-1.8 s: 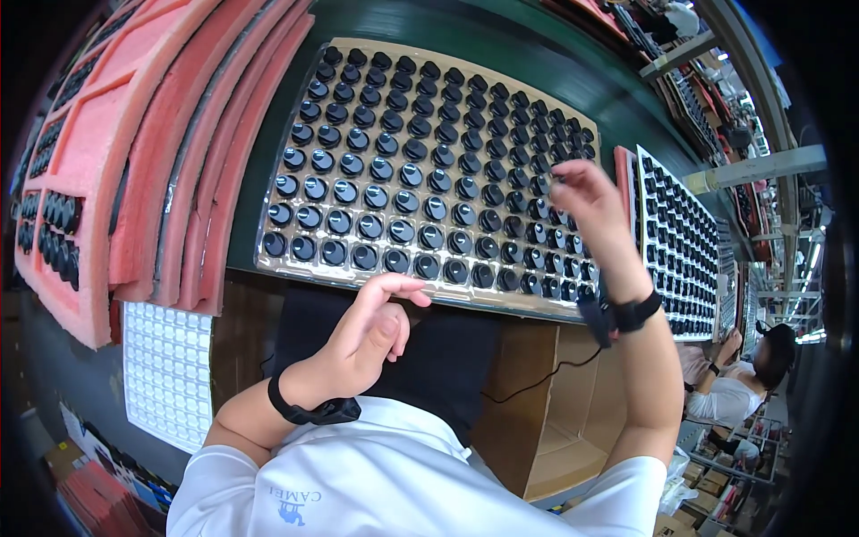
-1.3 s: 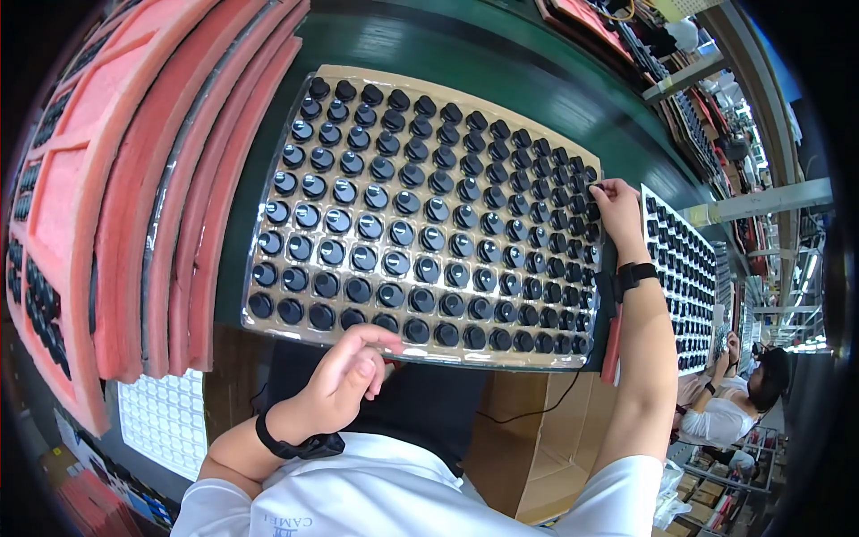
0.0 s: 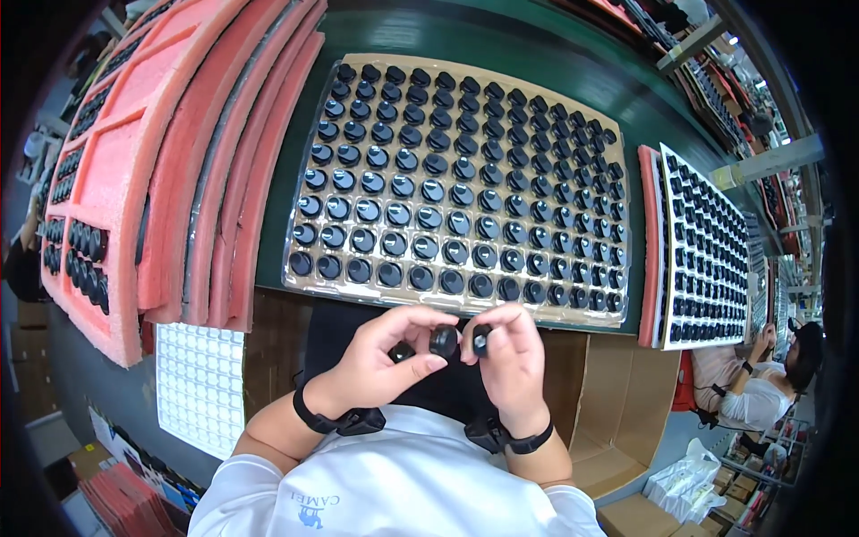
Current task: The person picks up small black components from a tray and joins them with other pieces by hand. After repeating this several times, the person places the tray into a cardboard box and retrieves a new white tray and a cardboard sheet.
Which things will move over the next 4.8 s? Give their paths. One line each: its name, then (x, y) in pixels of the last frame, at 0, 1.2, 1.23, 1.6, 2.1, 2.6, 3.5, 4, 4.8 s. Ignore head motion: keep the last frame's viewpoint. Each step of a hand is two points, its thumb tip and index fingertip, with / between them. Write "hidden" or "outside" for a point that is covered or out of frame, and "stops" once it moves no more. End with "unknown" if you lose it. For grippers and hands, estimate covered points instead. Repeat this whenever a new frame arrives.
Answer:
black knob: (481, 341) (467, 365) (470, 365) (472, 373) (474, 382) (474, 379) (564, 237) (618, 152) hidden
black knob: (609, 137) (609, 137) (609, 137) (609, 137) (609, 137) (609, 137) (609, 137) (609, 137) (463, 289)
round black base cap: (443, 341) (452, 365) (450, 366) (455, 372) (459, 380) (456, 377) (558, 240) (616, 153) hidden
left hand: (442, 368)/(449, 323) (452, 385)/(452, 344) (451, 386)/(451, 345) (453, 395)/(456, 353) (455, 402)/(460, 360) (451, 400)/(456, 355) (436, 354)/(448, 319) (407, 319)/(431, 312) (388, 321)/(430, 294)
right hand: (476, 343)/(473, 325) (463, 361)/(470, 335) (468, 358)/(474, 333) (482, 360)/(476, 342) (496, 359)/(481, 346) (500, 375)/(482, 346) (569, 251)/(577, 236) (619, 152)/(627, 150) (491, 283)/(486, 264)

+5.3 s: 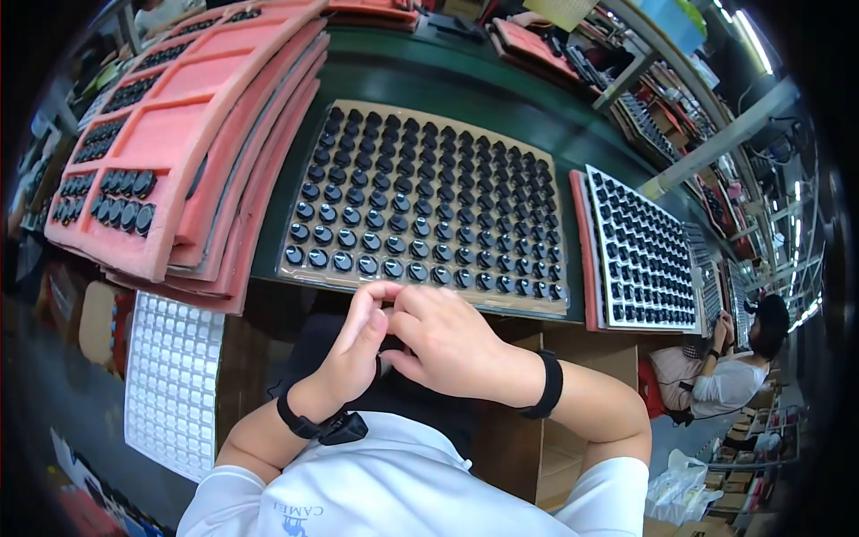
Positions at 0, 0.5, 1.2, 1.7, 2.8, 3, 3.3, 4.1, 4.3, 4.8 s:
black knob: (424, 304) (416, 363) (401, 335) (462, 279) (553, 170) (561, 166) (456, 241) (436, 303) (469, 286) (481, 286)
round black base cap: hidden hidden (149, 219) (133, 215) hidden hidden (396, 281) (422, 310) (425, 287) (434, 288)
left hand: (379, 311)/(406, 287) (405, 359)/(417, 334) (144, 216)/(139, 210) (142, 207)/(137, 191) (369, 288)/(375, 278) (376, 284)/(383, 274) (403, 292)/(409, 265) (421, 328)/(425, 291) (420, 302)/(431, 273) (426, 298)/(437, 272)
right hand: (394, 355)/(394, 329) (412, 367)/(412, 349) (409, 340)/(411, 319) (464, 291)/(471, 271) (551, 174)/(558, 171) (560, 167)/(567, 165) (467, 249)/(467, 233) (427, 306)/(434, 291) (473, 278)/(459, 278) (498, 276)/(474, 278)

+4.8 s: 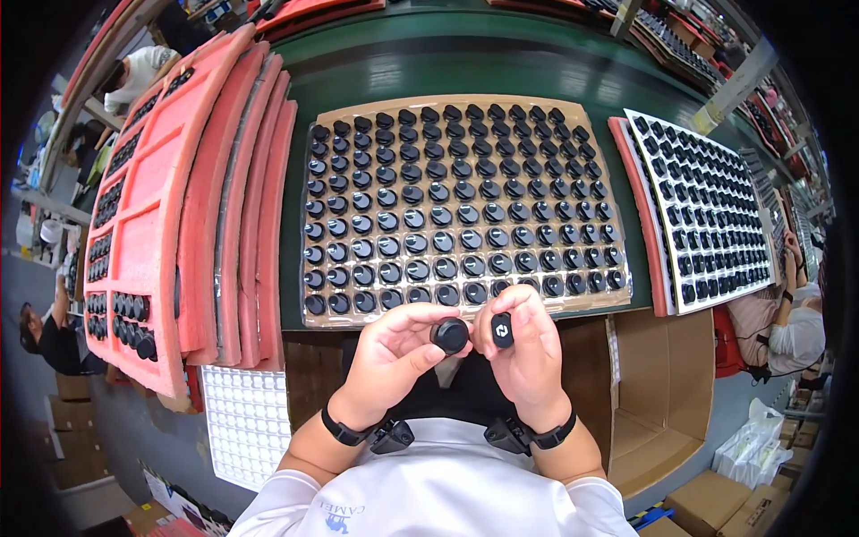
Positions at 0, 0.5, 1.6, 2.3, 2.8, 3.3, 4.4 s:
black knob: (502, 330) (474, 337) (488, 340) (454, 342) (544, 189) (582, 116) (574, 116)
round black base cap: (450, 336) (452, 342) (448, 353) (441, 344) (541, 194) (585, 121) hidden
left hand: (439, 352)/(453, 311) (454, 369)/(447, 323) (451, 376)/(445, 333) (440, 366)/(429, 318) (323, 299)/(315, 276) (314, 313)/(302, 284) (312, 310)/(298, 277)
right hand: (525, 307)/(498, 311) (483, 332)/(471, 317) (484, 342)/(470, 315) (457, 363)/(459, 328) (560, 204)/(559, 183) (588, 121)/(591, 115) (638, 287)/(638, 272)

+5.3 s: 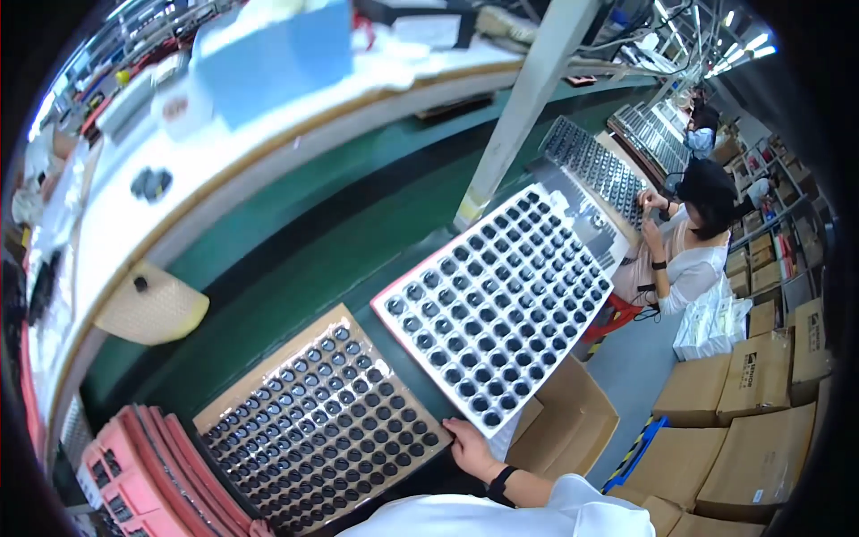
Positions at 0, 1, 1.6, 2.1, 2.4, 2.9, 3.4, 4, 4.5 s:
left hand: (254, 530)/(256, 521) (288, 522)/(282, 518) (304, 525)/(283, 514) (298, 527)/(279, 516) (300, 528)/(279, 518) (280, 511)/(270, 507) (245, 484)/(250, 479) (240, 476)/(253, 475) (246, 477)/(253, 484)
right hand: (458, 441)/(449, 424) (442, 444)/(439, 415) (446, 427)/(440, 406) (443, 427)/(434, 408) (443, 427)/(434, 408) (442, 412)/(435, 387) (420, 361)/(421, 356) (414, 352)/(417, 357) (395, 367)/(407, 374)

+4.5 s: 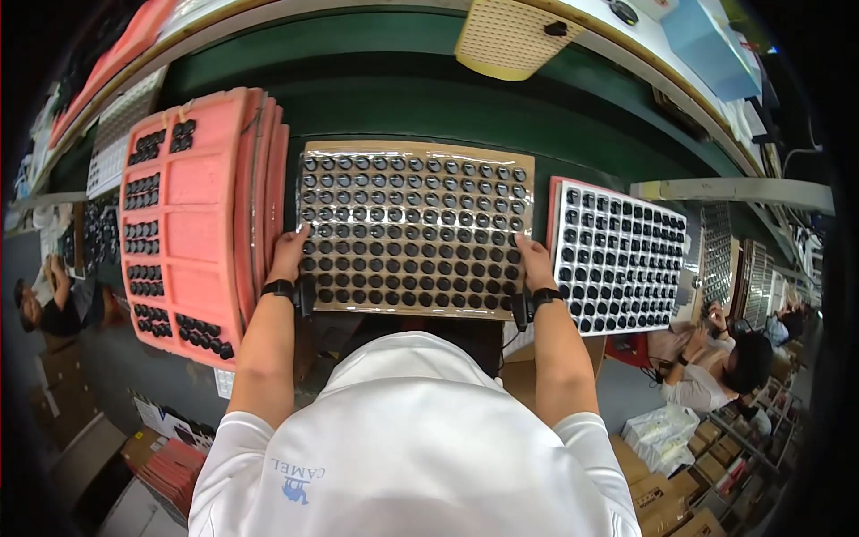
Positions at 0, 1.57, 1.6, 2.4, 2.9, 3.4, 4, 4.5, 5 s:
clear tray of black knobs on cardboard sheet: (415, 230) (422, 232) (423, 233) (504, 256) (590, 274) (621, 265) (622, 260) (610, 263) (604, 266)
left hand: (306, 227)/(304, 237) (304, 228)/(307, 233) (303, 228)/(307, 233) (384, 232)/(388, 233) (517, 251)/(515, 254) (566, 259)/(563, 264) (568, 260)/(568, 262) (562, 260)/(562, 262) (557, 261)/(554, 261)
right hand: (519, 233)/(520, 246) (533, 251)/(531, 249) (535, 251)/(533, 250) (615, 285)/(612, 284) (674, 299)/(670, 294) (692, 291)/(690, 286) (691, 284)/(689, 281) (682, 279)/(679, 277) (676, 274)/(675, 273)

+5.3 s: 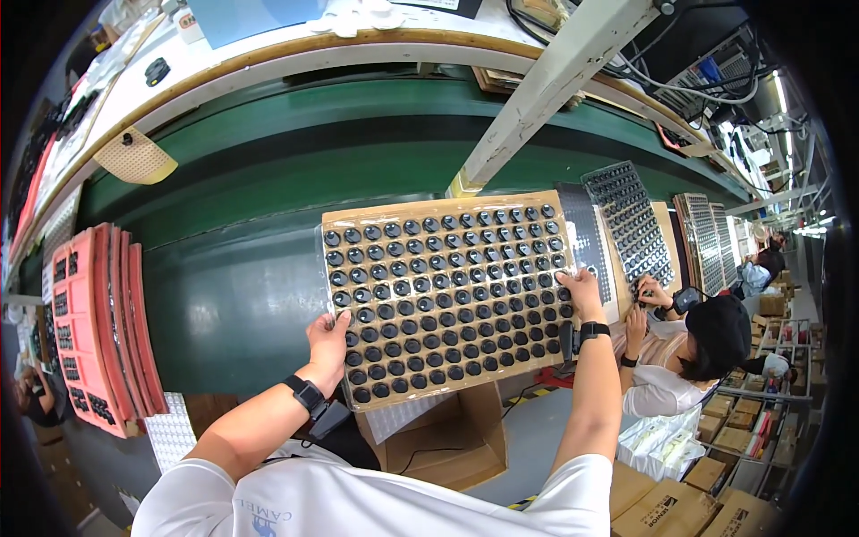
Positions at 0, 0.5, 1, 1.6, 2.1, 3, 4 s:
clear tray of black knobs on cardboard sheet: (451, 297) (448, 297) (446, 299) (444, 296) (445, 298) (433, 299) (433, 299)
left hand: (346, 314)/(345, 315) (343, 313)/(336, 315) (340, 313)/(329, 310) (341, 312)/(338, 309) (355, 318)/(353, 311) (235, 351)/(240, 352) (171, 456)/(175, 442)
right hand: (559, 275)/(565, 277) (555, 274)/(567, 273) (553, 277)/(562, 272) (567, 354)/(579, 343) (520, 362)/(516, 345) (432, 375)/(427, 379) (281, 435)/(289, 431)

